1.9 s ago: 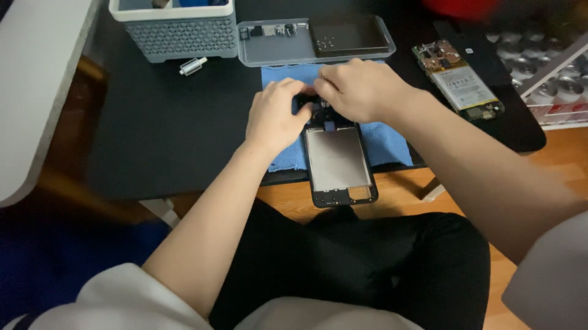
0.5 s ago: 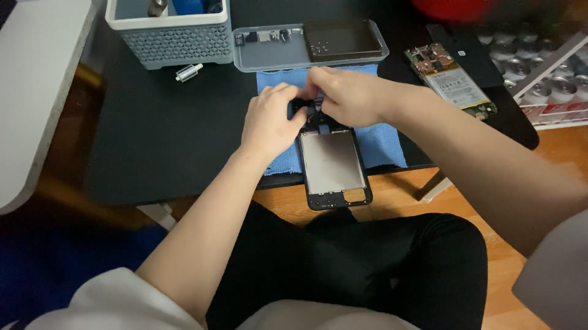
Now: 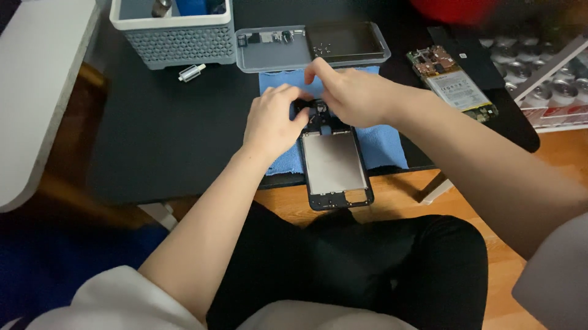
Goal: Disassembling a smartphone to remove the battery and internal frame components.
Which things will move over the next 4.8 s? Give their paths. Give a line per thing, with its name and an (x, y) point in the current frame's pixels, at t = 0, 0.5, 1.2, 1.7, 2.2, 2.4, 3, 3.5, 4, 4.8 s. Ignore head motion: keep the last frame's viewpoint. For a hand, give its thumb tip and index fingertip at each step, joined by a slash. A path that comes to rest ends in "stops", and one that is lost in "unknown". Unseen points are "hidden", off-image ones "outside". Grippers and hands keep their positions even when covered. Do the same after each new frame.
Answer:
small silver metal bracket: hidden hidden hidden (323, 108) (323, 108) (323, 108) (323, 108) hidden hidden (298, 30)
left hand: (306, 109)/(311, 101) (323, 109)/(321, 102) (320, 108)/(318, 105) (330, 54)/(337, 60) (374, 39)/(373, 51) (371, 36)/(372, 44) (322, 113)/(321, 109) (324, 107)/(319, 113) (311, 47)/(285, 39) (298, 34)/(283, 34)
right hand: (328, 95)/(312, 84) (330, 101)/(313, 83) (357, 101)/(350, 83) (367, 110)/(358, 93) (371, 102)/(364, 86) (370, 102)/(363, 88) (362, 107)/(357, 94) stops

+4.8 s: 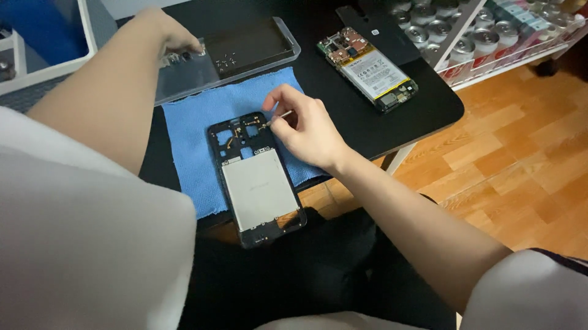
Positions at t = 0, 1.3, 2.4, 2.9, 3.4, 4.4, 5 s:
left hand: (202, 49)/(186, 52) (189, 43)/(154, 47) (198, 54)/(194, 55) (199, 54)/(199, 54) (197, 55)/(198, 58) (200, 55)/(203, 53) (205, 137)/(210, 124)

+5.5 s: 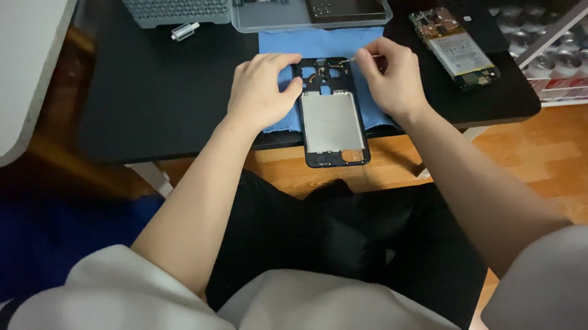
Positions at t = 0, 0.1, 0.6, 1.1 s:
thin metal screwdriver bit: (359, 59) (355, 61) (358, 61) (380, 50)
right hand: (361, 52)/(361, 64) (361, 46)/(369, 78) (352, 63)/(354, 64) (374, 43)/(374, 63)

